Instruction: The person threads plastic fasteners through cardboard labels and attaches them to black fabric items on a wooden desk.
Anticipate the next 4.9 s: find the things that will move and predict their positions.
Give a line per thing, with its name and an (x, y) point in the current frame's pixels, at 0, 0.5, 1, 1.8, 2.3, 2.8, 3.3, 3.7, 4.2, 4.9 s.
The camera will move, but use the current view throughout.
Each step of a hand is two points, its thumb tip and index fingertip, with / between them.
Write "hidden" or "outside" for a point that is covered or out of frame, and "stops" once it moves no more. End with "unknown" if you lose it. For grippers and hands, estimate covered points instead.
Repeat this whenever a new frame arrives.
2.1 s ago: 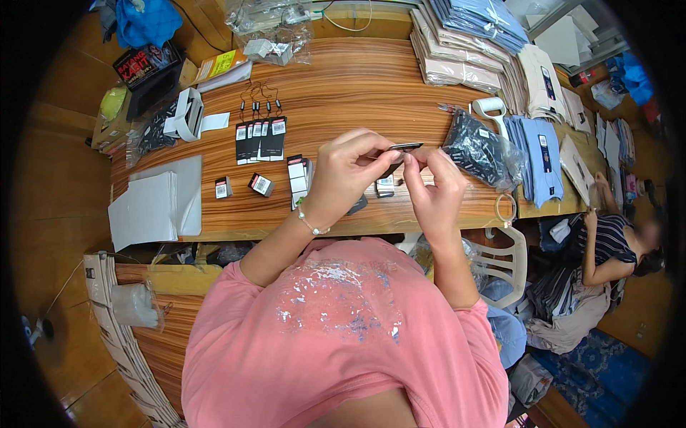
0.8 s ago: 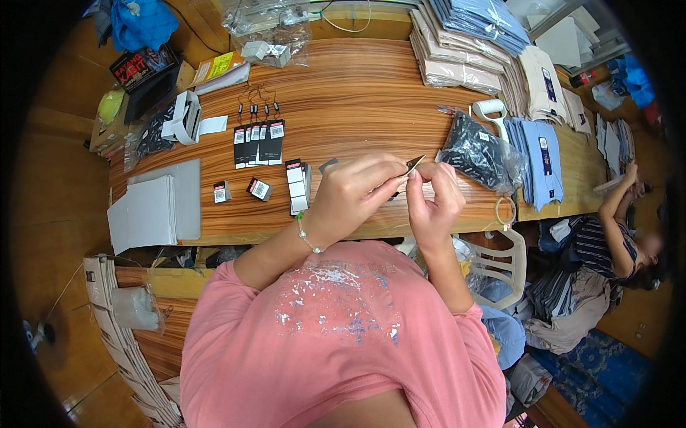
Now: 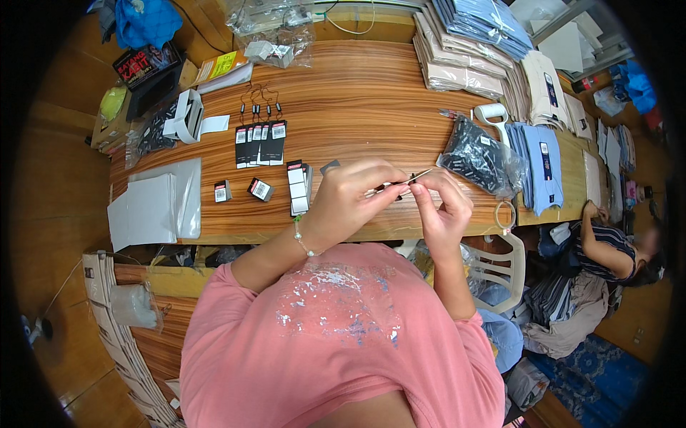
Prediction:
black cardboard hang tag: (414, 177) (410, 191) (415, 193) (414, 214) (372, 222) (367, 204) (371, 204) (396, 202) (377, 210) (372, 181)
black string fastener with plastic lock: (399, 196) (393, 207) hidden hidden (376, 192) (371, 177) (380, 181) (380, 183) (378, 175) (396, 152)
narrow white barcode label: (297, 186) (297, 186) (297, 186) (297, 186) (293, 188) (341, 200) (354, 207) (348, 234) (337, 202) (322, 162)
left hand: (402, 190)/(401, 178) (399, 197)/(400, 187) (388, 204)/(397, 193) (333, 168)/(332, 154) (299, 168)/(291, 158) (356, 188)/(357, 169) (366, 193)/(368, 178) (372, 201)/(373, 179) (364, 193)/(369, 179) (359, 167)/(359, 159)
right hand: (413, 185)/(420, 184) (414, 195)/(420, 187) (419, 196)/(411, 182) (434, 178)/(427, 176) (375, 188)/(374, 179) (373, 180)/(379, 174) (383, 185)/(389, 180) (385, 187)/(389, 183) (382, 181)/(380, 165) (438, 141)/(439, 139)

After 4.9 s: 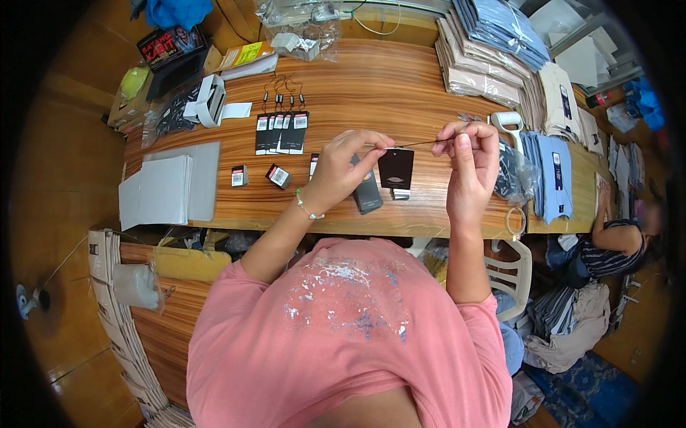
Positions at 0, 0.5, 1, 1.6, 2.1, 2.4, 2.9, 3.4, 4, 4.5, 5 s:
black cardboard hang tag: (396, 169) (415, 155) (384, 172) (385, 195) (388, 204) (419, 184) (392, 163) (395, 167) (393, 182) (381, 169) (380, 165)
black string fastener with plastic lock: (420, 143) (427, 144) (412, 128) (429, 170) (435, 179) (409, 176) (389, 149) (380, 136) (396, 140) (391, 131) (392, 134)
narrow white barcode label: (354, 141) (377, 143) (382, 159) (393, 195) (398, 192) hidden hidden hidden hidden (400, 199) (384, 182)
left hand: (383, 157)/(383, 148) (382, 145)/(382, 133) (393, 161)/(425, 153) (408, 174)/(421, 156) (411, 206)/(408, 179) (410, 180)/(410, 171) (388, 159)/(394, 147) (392, 150)/(395, 140) (393, 145)/(394, 124) (390, 135)/(387, 115) (393, 137)/(390, 118)
right hand: (461, 134)/(462, 132) (459, 139)/(458, 135) (448, 125)/(443, 123) (485, 132)/(482, 126) (502, 147)/(498, 138) (507, 156)/(502, 147) (469, 156)/(468, 150) (435, 157)/(436, 155) (420, 160)/(422, 146) (425, 155)/(427, 139) (414, 159)/(427, 139)

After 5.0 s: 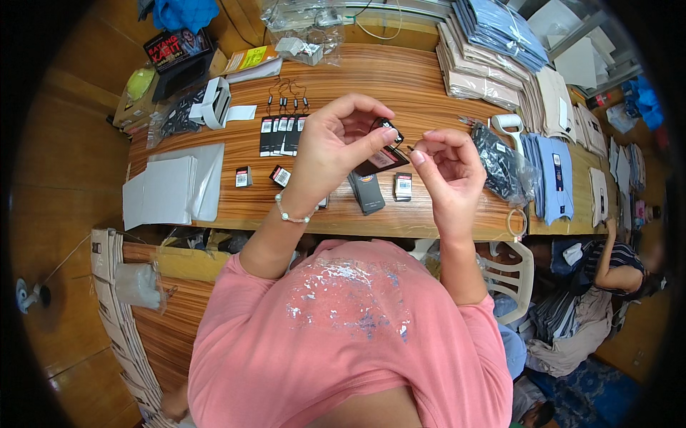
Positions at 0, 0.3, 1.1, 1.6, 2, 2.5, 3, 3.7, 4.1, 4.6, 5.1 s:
black cardboard hang tag: (381, 162) (399, 175) (391, 169) (411, 141) (411, 129) (412, 144) (408, 132) (419, 135) (404, 131) (410, 135) (421, 142)
black string fastener with plastic lock: (392, 132) (400, 137) (406, 126) (379, 100) (372, 91) (423, 76) (423, 73) (428, 80) (426, 82) (431, 87) (435, 91)
narrow white barcode label: (381, 159) (385, 161) (395, 164) (413, 133) (418, 121) (412, 137) (409, 126) (420, 130) (404, 126) (411, 130) (420, 136)
left hand: (393, 134)/(390, 116) (396, 138)/(394, 120) (402, 128)/(402, 110) (378, 99)/(379, 84) (369, 93)/(367, 76) (423, 74)/(428, 60) (424, 66)/(427, 55) (427, 73)/(425, 61) (426, 78)/(426, 65) (431, 80)/(432, 70) (434, 81)/(433, 71)
right hand: (414, 156)/(426, 136) (411, 156)/(427, 137) (418, 139)/(427, 124) (466, 121)/(480, 109) (474, 116)/(484, 104) (434, 87)/(440, 74) (428, 88)/(433, 80) (435, 97)/(447, 92) (433, 95)/(447, 91) (438, 102)/(453, 94) (435, 110)/(453, 95)

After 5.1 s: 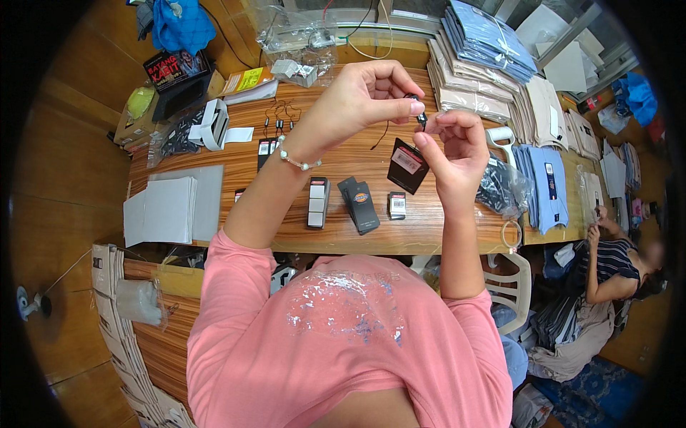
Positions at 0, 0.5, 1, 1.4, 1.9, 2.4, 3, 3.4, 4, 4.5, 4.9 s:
black cardboard hang tag: (408, 166) (409, 164) (411, 187) (401, 188) (408, 179) (418, 187) (419, 192) (412, 192) (413, 188) (411, 191) (426, 189)
black string fastener with plastic lock: (420, 116) (420, 120) (427, 142) (428, 154) (428, 150) (432, 150) (433, 154) (432, 156) (437, 152) (440, 157) (445, 154)
narrow white barcode label: (407, 160) (408, 166) (413, 182) (403, 185) (398, 177) (417, 191) (417, 195) (408, 196) (410, 193) (407, 194) (418, 187)
left hand: (418, 107)/(418, 96) (418, 112)/(418, 100) (425, 134)/(425, 123) (427, 147)/(427, 136) (425, 142)/(426, 130) (429, 141)/(429, 130) (432, 145)/(430, 133) (433, 149)/(428, 135) (432, 141)/(436, 131) (437, 147)/(440, 137) (443, 142)/(445, 138)
right hand: (421, 134)/(438, 119) (424, 135)/(433, 127) (425, 156)/(444, 140) (423, 165)/(440, 147) (422, 164)/(436, 146) (432, 161)/(439, 150) (438, 161)/(444, 153) (437, 164)/(442, 156) (442, 160)/(442, 146) (446, 164)/(446, 150) (447, 165)/(451, 151)

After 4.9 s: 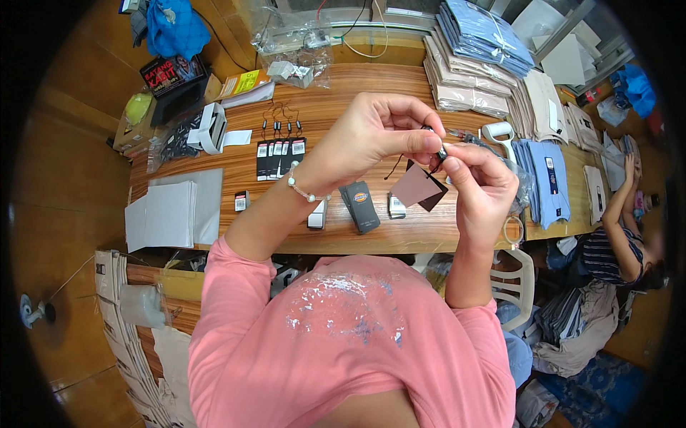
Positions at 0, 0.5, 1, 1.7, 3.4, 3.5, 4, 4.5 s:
black cardboard hang tag: (422, 187) (415, 185) (415, 187) (415, 205) (402, 181) (401, 179) (386, 191) (393, 221)
black string fastener with plastic lock: (441, 152) (440, 156) (446, 159) (445, 169) (422, 153) (419, 155) (401, 158) (405, 204)
narrow white barcode label: (414, 186) (411, 186) (412, 189) (411, 208) (398, 184) (394, 182) (382, 193) (394, 222)
left hand: (437, 140)/(440, 135) (438, 146)/(441, 137) (442, 150)/(449, 138) (444, 161)/(447, 150) (425, 149)/(442, 138) (423, 147)/(439, 136) (390, 120)/(399, 103) (407, 145)/(415, 122)
right hand: (444, 162)/(447, 148) (446, 164)/(448, 149) (451, 169)/(452, 153) (449, 178)/(450, 166) (443, 155)/(441, 127) (437, 153)/(435, 125) (401, 171)/(399, 145) (397, 215)/(405, 202)

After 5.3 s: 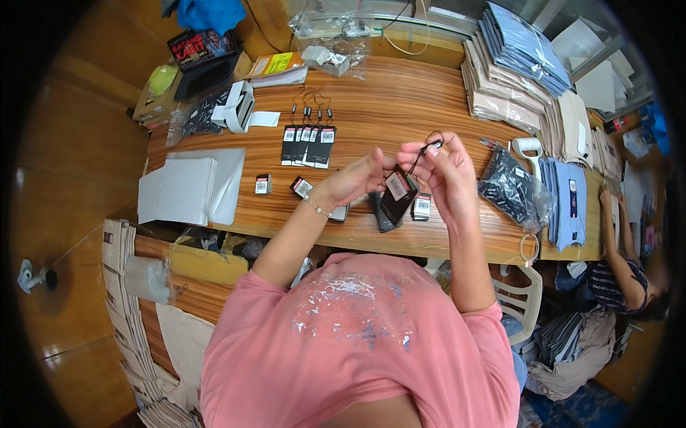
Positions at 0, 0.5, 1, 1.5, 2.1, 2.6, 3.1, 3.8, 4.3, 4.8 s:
black cardboard hang tag: (397, 194) (399, 187) (442, 219) (475, 276) (499, 280) (509, 279) (498, 329) (497, 300) (493, 296) (504, 287)
black string fastener with plastic lock: (429, 149) (450, 146) (500, 208) (554, 284) (580, 315) (582, 323) (561, 356) (561, 328) (562, 323) (556, 305)
narrow white barcode label: (397, 186) (406, 176) (448, 212) (483, 274) (506, 278) (517, 277) (502, 348) (503, 300) (500, 296) (513, 284)
left hand: (382, 154)/(410, 163) (405, 182)/(410, 164) (447, 215)/(451, 210) (479, 275)/(482, 274) (497, 275)/(499, 274) (499, 272)/(501, 271) (492, 323)/(497, 322) (497, 305)/(504, 303) (498, 297)/(501, 300) (511, 290)/(517, 286)
right hand: (434, 145)/(430, 143) (465, 135)/(457, 121) (547, 202)/(542, 192) (583, 291)/(582, 283) (603, 329)/(604, 320) (607, 337)/(609, 327) (595, 352)/(596, 343) (596, 350)/(598, 342) (593, 340)/(593, 331) (593, 326)/(593, 317)

